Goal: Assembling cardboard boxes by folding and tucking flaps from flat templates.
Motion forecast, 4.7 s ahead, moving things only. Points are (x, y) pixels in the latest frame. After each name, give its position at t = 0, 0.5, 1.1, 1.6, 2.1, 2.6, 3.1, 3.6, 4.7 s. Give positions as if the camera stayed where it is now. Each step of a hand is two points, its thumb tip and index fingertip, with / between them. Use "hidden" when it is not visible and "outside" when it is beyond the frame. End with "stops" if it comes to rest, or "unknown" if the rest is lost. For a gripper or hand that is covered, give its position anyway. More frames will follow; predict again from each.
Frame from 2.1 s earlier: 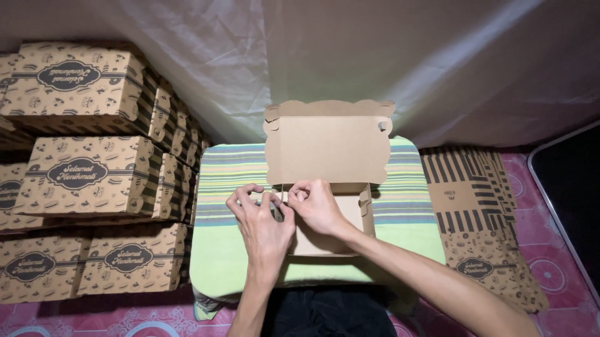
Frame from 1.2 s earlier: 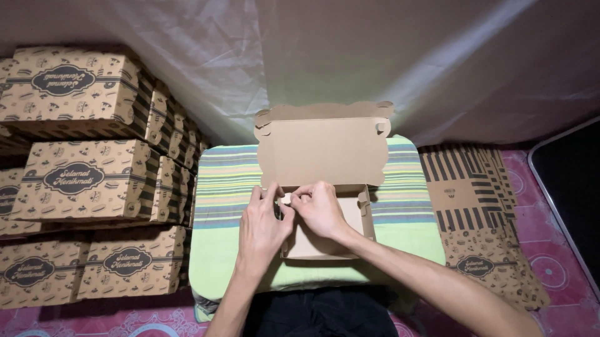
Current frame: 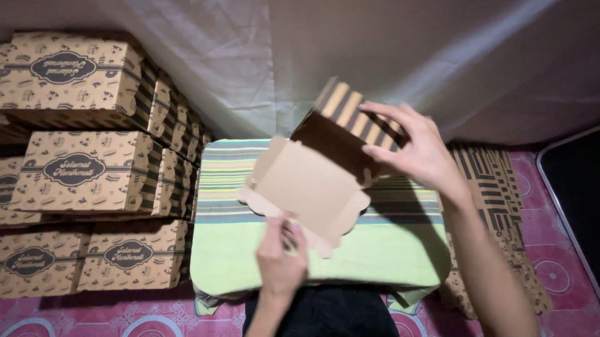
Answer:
left hand: (295, 230)/(294, 215) (280, 220)/(270, 199) (290, 233)/(286, 213) (301, 232)/(301, 213) (301, 231)/(303, 208) (284, 224)/(274, 200) (281, 236)/(267, 210) (284, 246)/(279, 228) (298, 225)/(293, 210)
right hand: (369, 151)/(364, 106) (321, 150)/(321, 112) (380, 221)/(387, 200) (363, 223)/(361, 207) (359, 228)/(358, 200) (369, 212)/(371, 200) (369, 211)/(371, 200) (381, 232)/(380, 198) (369, 207)/(360, 199)

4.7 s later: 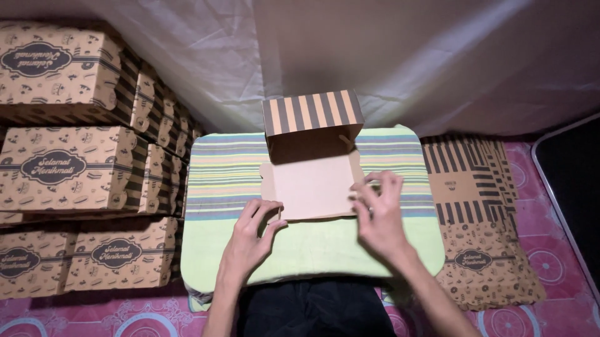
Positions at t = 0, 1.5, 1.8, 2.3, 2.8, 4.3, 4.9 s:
left hand: (287, 221)/(282, 206) (280, 211)/(264, 186) (279, 209)/(265, 184) (284, 212)/(276, 196) (281, 215)/(278, 210) (352, 219)/(349, 214) (343, 215)/(346, 202)
right hand: (359, 201)/(350, 193) (295, 217)/(279, 210) (291, 221)/(280, 211) (296, 218)/(281, 208) (290, 211)/(291, 222) (355, 205)/(356, 193) (350, 209)/(356, 193)

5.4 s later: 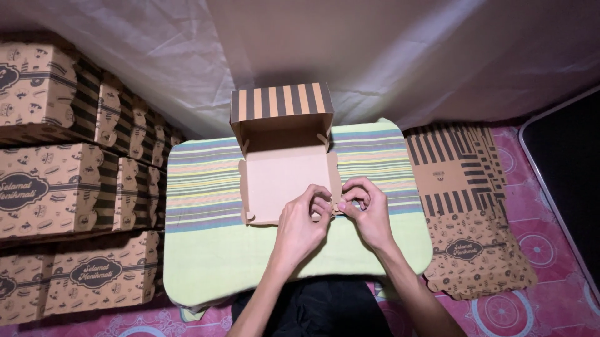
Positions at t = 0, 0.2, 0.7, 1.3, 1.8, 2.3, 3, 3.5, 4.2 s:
left hand: (327, 215)/(330, 200) (327, 214)/(333, 199) (326, 216)/(334, 200) (327, 207)/(332, 213) (326, 208)/(334, 209) (329, 215)/(333, 216) (329, 215)/(334, 217) (326, 212)/(333, 214) (331, 214)/(336, 212)

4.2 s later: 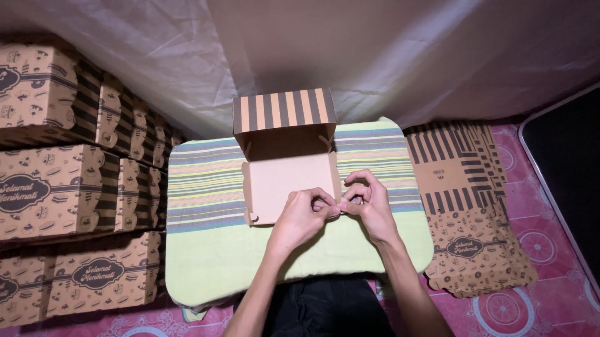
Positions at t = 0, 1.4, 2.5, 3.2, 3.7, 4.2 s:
printed kraft cardboard box with striped sides: (289, 156) (290, 157) (284, 151) (309, 144) (309, 156) (310, 145)
left hand: (329, 212)/(335, 211) (326, 200)/(318, 189) (284, 223)/(268, 192) (218, 187)/(188, 176) (272, 176)/(247, 137) (252, 131)/(259, 106)
right hand: (338, 208)/(344, 182) (336, 204)/(335, 186) (337, 206)/(373, 178) (380, 128)/(377, 101) (367, 122)/(367, 99) (372, 87)/(358, 89)

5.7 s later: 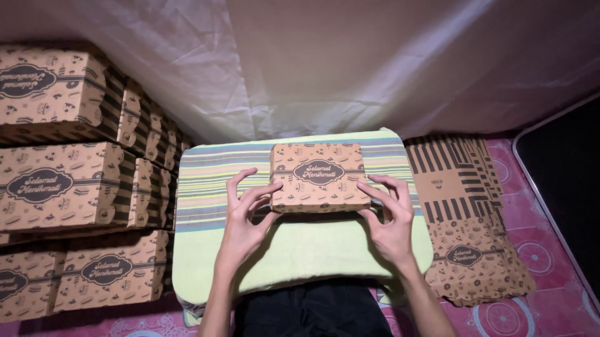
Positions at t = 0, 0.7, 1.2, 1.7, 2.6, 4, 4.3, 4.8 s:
printed kraft cardboard box with striped sides: (319, 176) (321, 175) (319, 176) (321, 173) (320, 183) (64, 285) (66, 276) (92, 267)
left hand: (283, 211)/(281, 184) (275, 197)/(284, 190) (352, 173)/(340, 140) (311, 146)/(304, 141) (300, 208)/(293, 181) outside outside (65, 319)/outside
right hand: (356, 206)/(358, 183) (361, 200)/(357, 182) (357, 154)/(348, 130) (362, 151)/(354, 141) (361, 160)/(347, 148) (332, 169)/(328, 161) (332, 170)/(328, 164) (341, 164)/(334, 156)

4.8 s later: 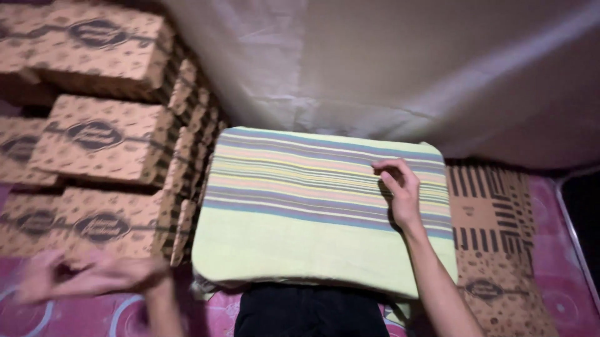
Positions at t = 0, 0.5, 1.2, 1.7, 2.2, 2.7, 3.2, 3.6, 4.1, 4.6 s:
flat printed cardboard box template: (483, 248) (483, 248) (483, 248) (483, 248) (483, 248) (483, 248) (504, 256) (504, 253) (556, 261) (537, 205)
left hand: (100, 263)/(62, 286) (284, 160)/(282, 139) (287, 145)/(278, 135) (289, 138)/(274, 134) (291, 137)/(275, 134) (291, 135)/(277, 131) stops
right hand: (382, 174)/(376, 166) (409, 179)/(414, 157) (412, 167)/(415, 147) (440, 163)/(446, 143) (448, 221)/(450, 199) (453, 228)/(449, 203) (459, 229)/(454, 209) (468, 240)/(471, 234) (599, 263)/outside outside

